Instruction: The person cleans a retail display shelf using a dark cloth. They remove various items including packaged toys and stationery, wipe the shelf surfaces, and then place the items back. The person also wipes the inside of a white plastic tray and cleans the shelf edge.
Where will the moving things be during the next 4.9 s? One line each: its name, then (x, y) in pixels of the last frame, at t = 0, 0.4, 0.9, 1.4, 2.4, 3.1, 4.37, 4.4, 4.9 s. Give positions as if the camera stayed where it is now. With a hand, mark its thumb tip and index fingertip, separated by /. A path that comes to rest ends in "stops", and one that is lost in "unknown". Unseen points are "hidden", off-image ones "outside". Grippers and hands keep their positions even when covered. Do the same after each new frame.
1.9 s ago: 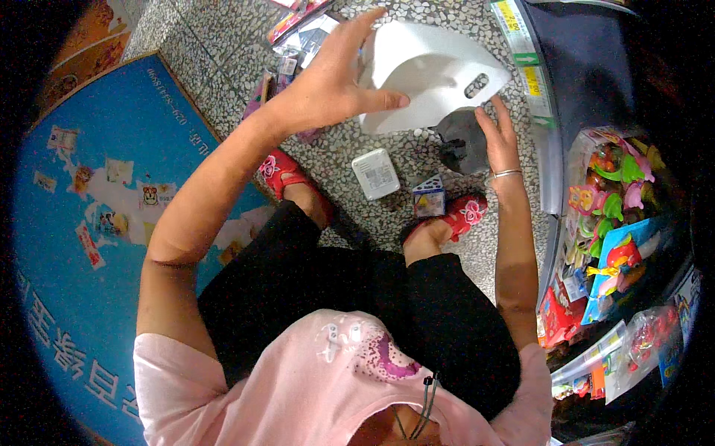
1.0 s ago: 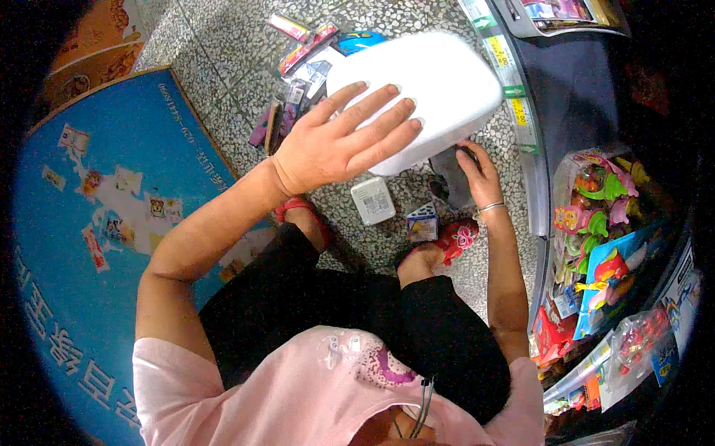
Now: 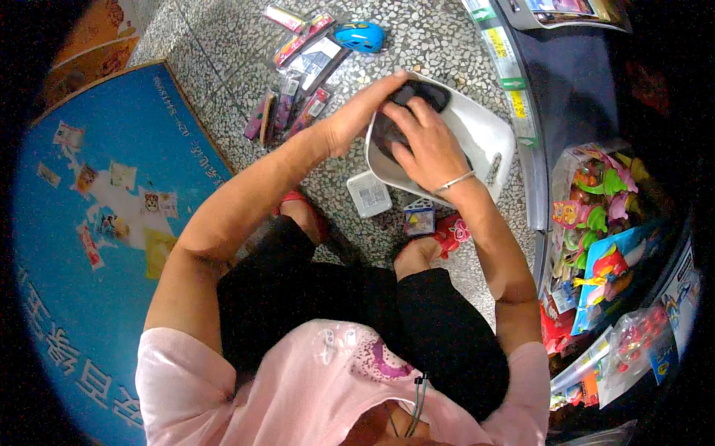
white plastic tray: (447, 143) (427, 123) (439, 121) (430, 117) (424, 158) (420, 138) (414, 132) (411, 130) (473, 118)
dark gray cloth: (404, 111) (449, 106) (387, 125) (453, 141) (420, 181) (440, 167) (457, 211) (448, 218) (415, 113)
left hand: (396, 77)/(415, 95) (377, 70)/(389, 85) (377, 64)/(394, 67) (386, 68)/(387, 70) (412, 110)/(415, 94) (413, 95)/(404, 64) (463, 192)/(464, 210) (458, 204)/(462, 222) (383, 100)/(402, 82)
right hand: (400, 138)/(389, 108) (452, 115)/(443, 94) (390, 140)/(377, 131) (438, 159)/(444, 164) (417, 148)/(419, 121) (494, 150)/(476, 136) (504, 139)/(481, 122) (503, 136)/(481, 118) (542, 147)/(531, 117)

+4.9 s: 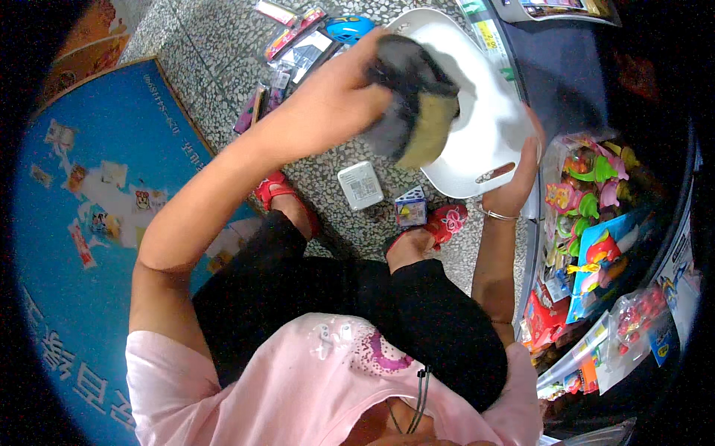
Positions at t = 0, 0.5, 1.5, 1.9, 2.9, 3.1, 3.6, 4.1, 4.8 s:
white plastic tray: (467, 109) (432, 122) (426, 119) (429, 123) (491, 88) (502, 88) (494, 74) (462, 133) (411, 178)
dark gray cloth: (411, 100) (432, 169) (396, 138) (396, 180) (379, 175) (404, 140) (464, 205) (369, 74) (551, 78)
left hand: (379, 88)/(398, 71) (455, 184)/(466, 171) (436, 188)/(454, 171) (415, 189)/(390, 180) (380, 144)/(397, 150) (402, 132)/(421, 118) (475, 196)/(486, 174) (370, 50)/(378, 32) (538, 103)/(559, 82)
right hand: (535, 138)/(524, 109) (521, 135)/(508, 109) (507, 122)/(486, 103) (505, 125)/(497, 99) (584, 144)/(575, 107) (585, 150)/(591, 114) (528, 154)/(567, 114) (505, 165)/(529, 134) (456, 157)/(454, 147)

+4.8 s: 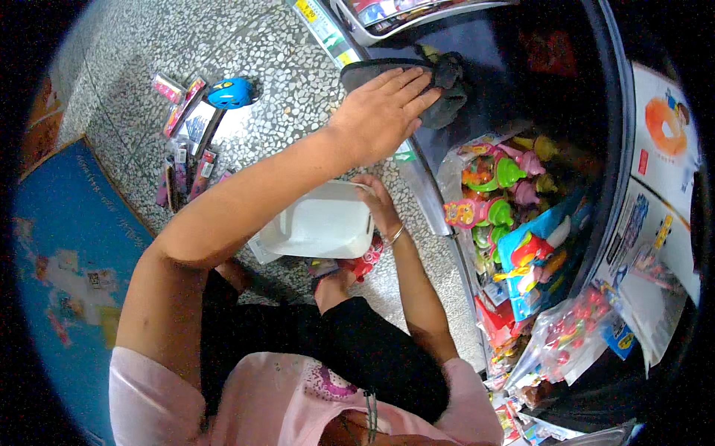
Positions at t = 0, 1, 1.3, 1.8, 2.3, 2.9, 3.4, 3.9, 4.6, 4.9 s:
white plastic tray: (317, 221) (325, 219) (316, 217) (326, 218) (314, 205) (313, 204) (316, 202) (313, 204) (314, 205) (318, 218)
dark gray cloth: (430, 89) (445, 113) (406, 71) (430, 125) (424, 131) (425, 131) (426, 132) (427, 131) (426, 131) (417, 126)
left hand: (419, 121)/(440, 91) (442, 160)/(452, 147) (390, 104)/(396, 85) (404, 154)/(421, 143) (406, 164)/(417, 150) (409, 167)/(422, 153) (410, 168)/(422, 152) (410, 168)/(422, 153) (410, 167)/(421, 152) (387, 152)/(400, 141)
right hand: (357, 190)/(355, 180) (360, 196)/(361, 179) (356, 193)/(357, 181) (361, 190)/(361, 174) (365, 188)/(367, 170) (369, 185)/(370, 165) (367, 185)/(367, 168) (368, 185)/(369, 168) (367, 183)/(369, 168) (362, 193)/(363, 178)

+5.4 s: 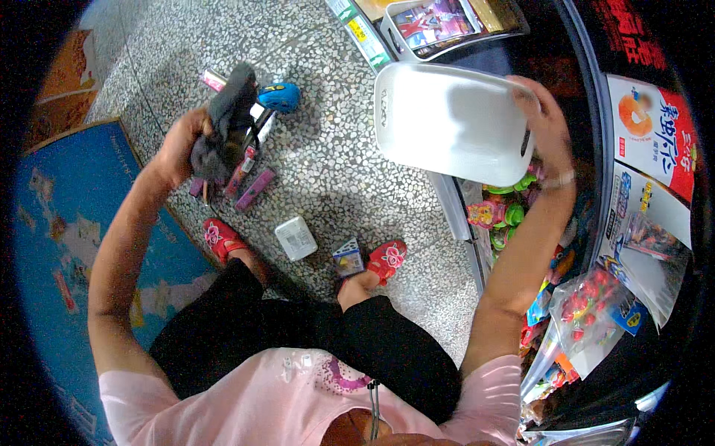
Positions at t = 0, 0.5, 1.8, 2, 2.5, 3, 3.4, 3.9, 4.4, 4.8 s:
white plastic tray: (454, 123) (490, 99) stops
dark gray cloth: (226, 125) (242, 147) (304, 180) (320, 173) (280, 143) (258, 150) (329, 162) (276, 169) (297, 195) (295, 198)
small blue-and-clear toy package: (349, 259) (349, 259) (328, 217) (324, 207) (322, 194) (354, 144) (325, 193) (484, 116) (512, 92) (511, 87)
left hand: (216, 133)/(242, 112) (221, 159)/(237, 138) (294, 226)/(291, 187) (313, 198)/(310, 157) (275, 127)/(284, 116) (251, 140)/(268, 129) (314, 166)/(308, 130) (269, 146)/(271, 138) (308, 180)/(306, 168) (310, 183)/(310, 176)
right hand: (512, 99)/(513, 89) (473, 106)/(485, 94) (336, 172)/(314, 167) (343, 165)/(311, 161) (324, 211)/(319, 152) (338, 171)/(377, 108) (308, 202)/(326, 148) (458, 134)/(516, 112) (503, 97)/(524, 89) (506, 96)/(525, 87)

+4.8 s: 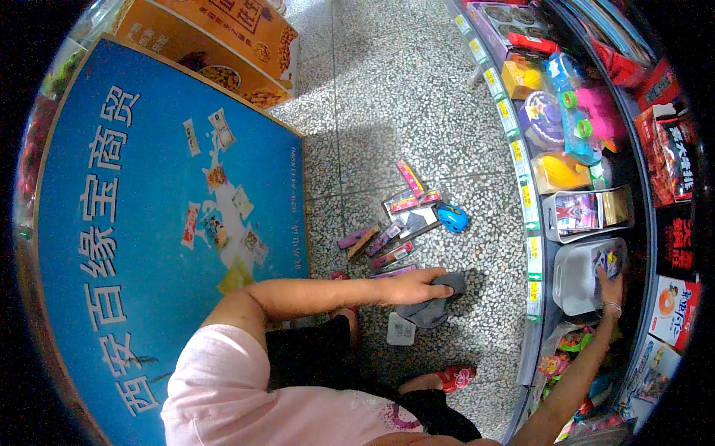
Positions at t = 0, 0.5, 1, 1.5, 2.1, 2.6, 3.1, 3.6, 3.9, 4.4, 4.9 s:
dark gray cloth: (433, 299) (391, 225) (393, 233) (471, 303) (419, 292) (420, 293) (387, 279) (399, 266) (455, 255) (418, 280) (414, 299)
small white square box: (401, 329) (401, 329) (399, 324) (447, 329) (568, 289) (581, 268) (580, 262) stops
blue egg-shaped toy: (451, 217) (451, 217) (451, 217) (451, 217) (451, 217) (451, 217) (451, 217) (459, 231) (460, 239) (462, 258) (580, 291)
left hand: (455, 294)/(448, 288) (389, 200)/(398, 211) (387, 199)/(398, 210) (446, 322)/(461, 299) (422, 268)/(420, 265) (427, 273)/(426, 277) (397, 260)/(391, 268) (408, 240)/(414, 245) (455, 270)/(460, 247) (428, 251)/(436, 265) (422, 274)/(430, 285)
right hand: (599, 271)/(615, 264) (491, 287)/(498, 276) (400, 337)/(405, 303) (481, 308)/(451, 285) (584, 300)/(578, 281) (594, 264)/(601, 258) (499, 248)/(501, 234) (452, 245)/(466, 231) (432, 277)/(444, 254) (450, 281)/(484, 255) (578, 307)/(595, 282)

